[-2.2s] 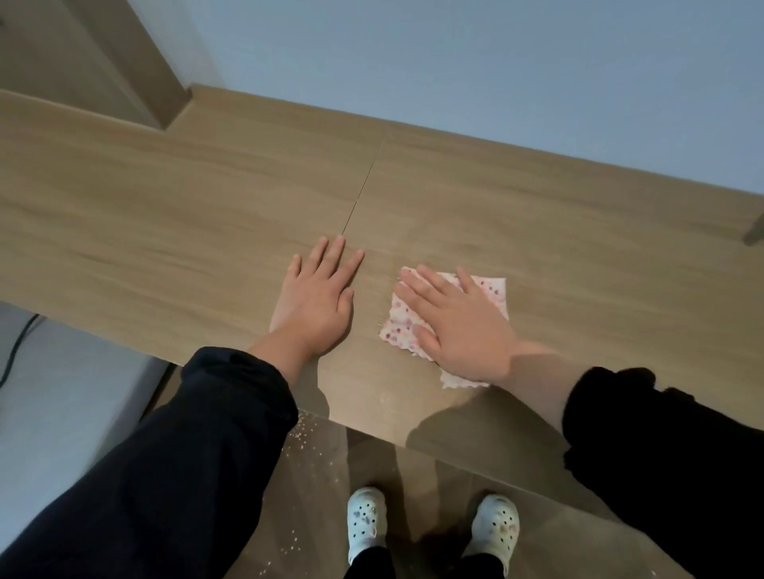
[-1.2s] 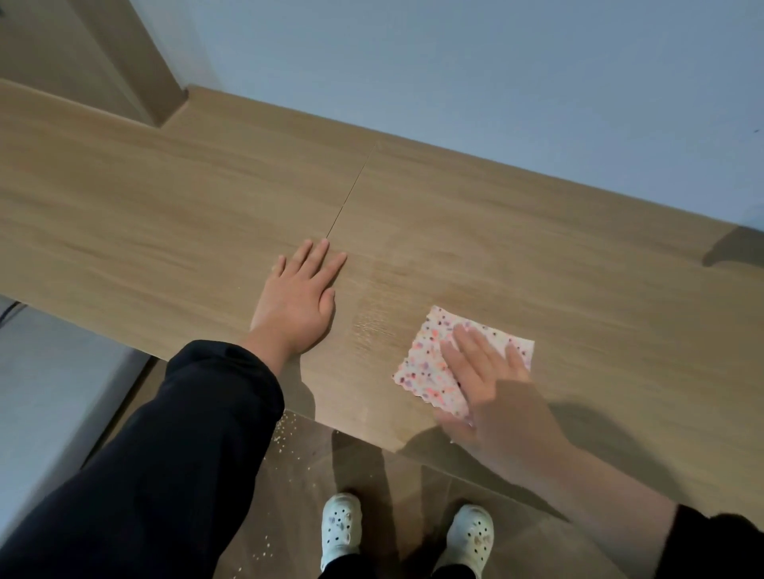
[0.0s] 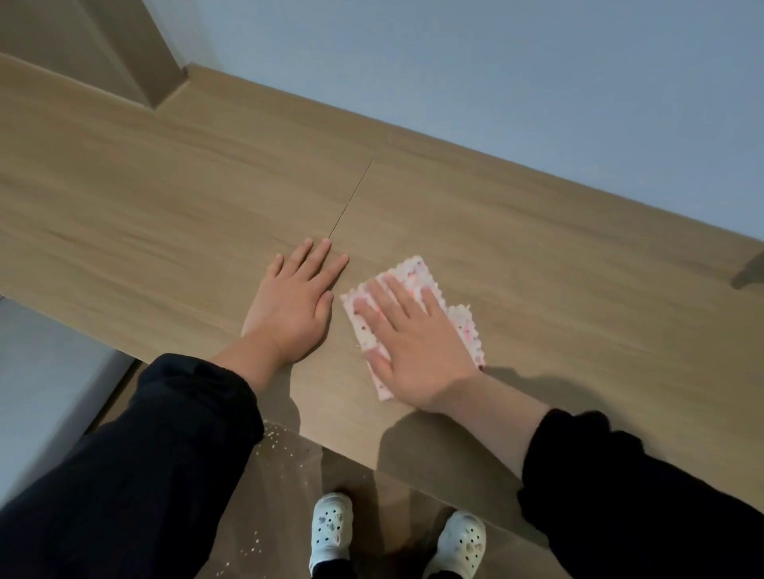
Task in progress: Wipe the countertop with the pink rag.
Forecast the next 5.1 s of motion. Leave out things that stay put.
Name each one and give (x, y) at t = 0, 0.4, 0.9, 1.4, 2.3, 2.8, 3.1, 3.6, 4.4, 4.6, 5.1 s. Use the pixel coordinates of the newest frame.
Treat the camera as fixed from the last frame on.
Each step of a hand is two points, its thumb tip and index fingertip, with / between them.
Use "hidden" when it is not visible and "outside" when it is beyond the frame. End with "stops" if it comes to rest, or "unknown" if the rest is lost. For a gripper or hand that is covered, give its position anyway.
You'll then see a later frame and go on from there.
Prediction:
pink dotted rag: (411, 327) (441, 291) (542, 304) (524, 211) (672, 293) (604, 425) (529, 462) (691, 488) outside (723, 311) outside
left hand: (329, 289)/(343, 253) (329, 287)/(336, 253) (455, 284)/(453, 242) (489, 297)/(479, 253) (483, 297)/(474, 254) (491, 297)/(471, 257) (499, 300)/(481, 265) (628, 356)/(614, 316) (641, 376)/(619, 326) stops
right hand: (368, 338)/(362, 288) (403, 294)/(394, 254) (515, 308)/(501, 268) (497, 208)/(497, 172) (640, 283)/(644, 250) (575, 437)/(567, 385) (514, 494)/(496, 421) (675, 502)/(661, 432) outside (708, 311)/(698, 269) outside

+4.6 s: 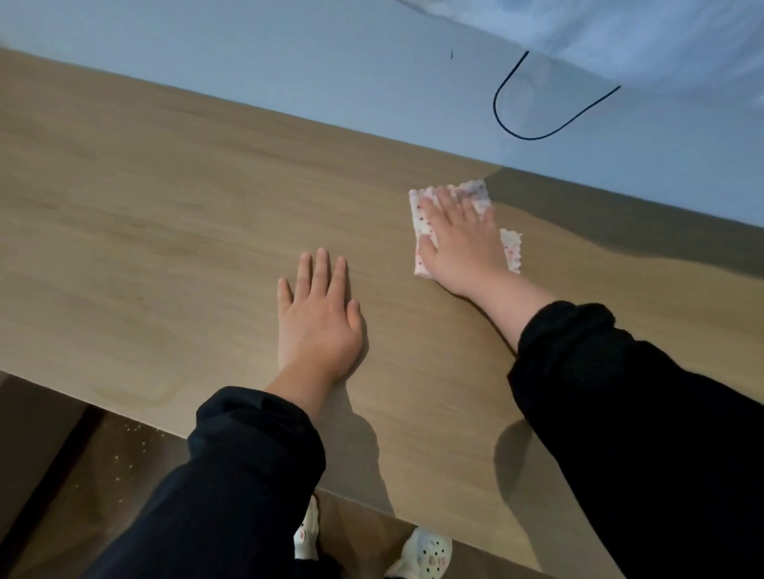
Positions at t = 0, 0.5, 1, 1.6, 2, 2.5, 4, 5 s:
pink dotted rag: (461, 233) (571, 242) (546, 259) (538, 334) (492, 454) (601, 505) (628, 347) (620, 240)
left hand: (349, 294)/(336, 251) (347, 295)/(336, 250) (346, 294)/(336, 251) (349, 294)/(338, 250) (365, 308)/(367, 277) (449, 341)/(444, 301) (517, 366)/(495, 314) (518, 366)/(498, 312)
right hand: (426, 230)/(428, 194) (535, 230)/(549, 197) (508, 256)/(516, 221) (499, 319)/(521, 279) (451, 458)/(452, 401) (552, 515)/(532, 449) (577, 341)/(582, 291) (594, 247)/(592, 209)

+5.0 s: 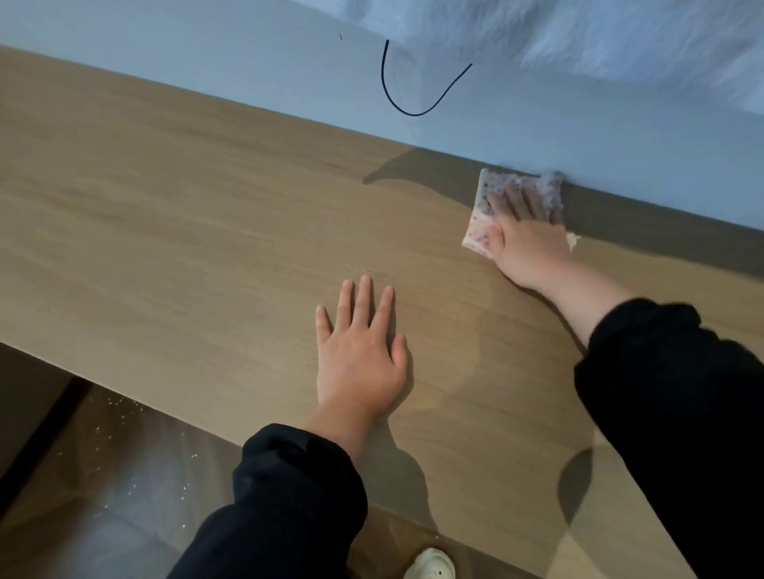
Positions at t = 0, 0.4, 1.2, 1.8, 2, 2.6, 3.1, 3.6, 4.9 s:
pink dotted rag: (519, 216) (515, 196) (559, 314) (602, 368) (500, 434) (506, 516) (470, 401) (629, 460) (694, 322)
left hand: (398, 328)/(385, 278) (397, 328)/(386, 279) (396, 327)/(385, 281) (395, 326)/(384, 280) (394, 327)/(384, 282) (395, 327)/(383, 282) (395, 329)/(385, 283) (395, 329)/(386, 282) (539, 345)/(510, 296)
right hand: (492, 222)/(496, 187) (484, 201)/(487, 168) (521, 282)/(551, 248) (564, 331)/(589, 291) (455, 397)/(468, 339) (451, 488)/(455, 423) (432, 361)/(451, 315) (601, 403)/(649, 373) (660, 303)/(666, 258)

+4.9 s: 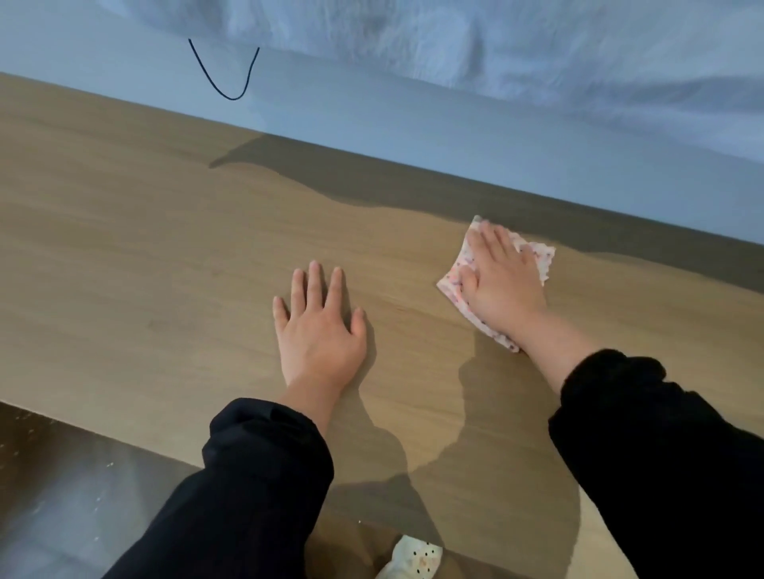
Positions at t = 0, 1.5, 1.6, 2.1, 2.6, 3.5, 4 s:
pink dotted rag: (497, 279) (457, 408) (506, 373) (457, 468) (478, 492) (566, 394) (585, 349)
left hand: (355, 306)/(333, 263) (354, 306)/(333, 266) (353, 305)/(333, 265) (350, 308)/(337, 273) (398, 398)/(400, 346) (404, 410)/(405, 349) (400, 406)/(391, 356)
right hand: (465, 263)/(476, 225) (426, 431)/(409, 375) (466, 387)/(456, 336) (415, 481)/(417, 414) (431, 484)/(445, 426) (534, 364)/(568, 333) (552, 322)/(583, 290)

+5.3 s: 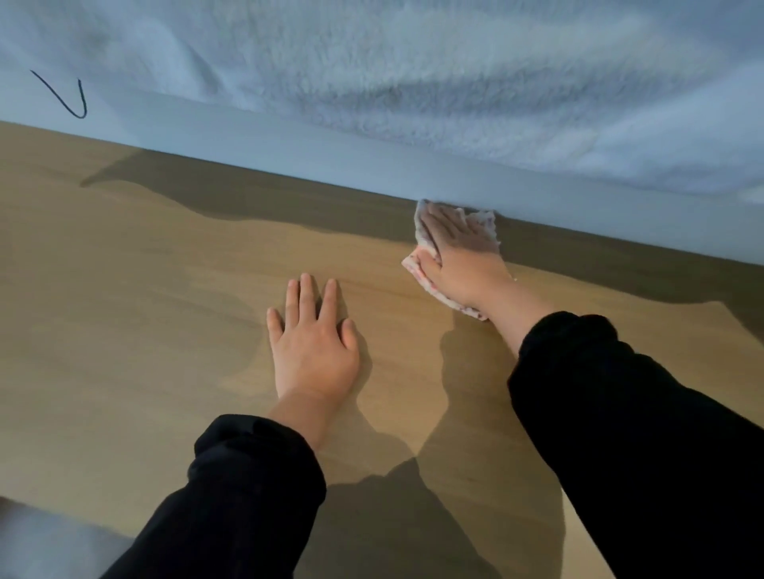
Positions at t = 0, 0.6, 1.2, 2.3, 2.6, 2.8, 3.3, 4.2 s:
pink dotted rag: (457, 257) (507, 340) (489, 400) (516, 544) (471, 494) (517, 574) (566, 527) (586, 335)
left hand: (343, 317)/(326, 275) (344, 317)/(326, 275) (342, 316)/(325, 275) (362, 451)/(360, 394) (377, 466)/(367, 403) (375, 466)/(369, 404) (381, 441)/(368, 390) (513, 392)/(480, 337)
right hand: (420, 245)/(424, 206) (468, 328)/(472, 286) (460, 390)/(472, 334) (468, 545)/(478, 467) (428, 481)/(453, 421) outside/(466, 497) (519, 534)/(512, 457) (553, 332)/(548, 288)

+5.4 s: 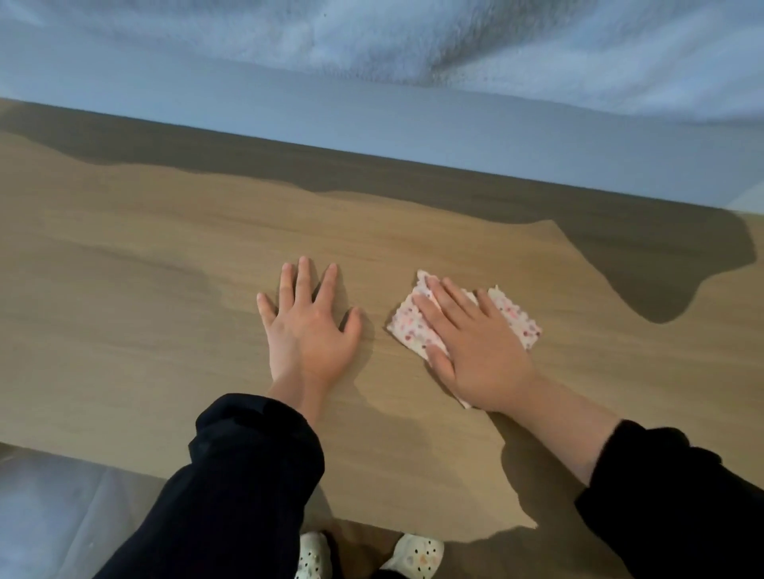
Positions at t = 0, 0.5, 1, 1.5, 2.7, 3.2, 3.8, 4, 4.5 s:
pink dotted rag: (462, 333) (448, 369) (426, 411) (434, 451) (659, 460) (737, 355) (703, 253) (678, 294) (636, 515)
left hand: (353, 304)/(329, 261) (341, 300)/(329, 263) (325, 294)/(327, 267) (325, 381)/(321, 331) (435, 380)/(423, 327) (541, 344)/(508, 301) (536, 345)/(504, 301) (535, 346)/(504, 301) (535, 346)/(511, 305)
right hand: (429, 343)/(423, 296) (413, 373)/(413, 322) (386, 420)/(392, 363) (390, 455)/(405, 397) (617, 452)/(612, 389) (697, 348)/(695, 301) (676, 239)/(681, 208) (651, 290)/(656, 250) (623, 547)/(570, 501)

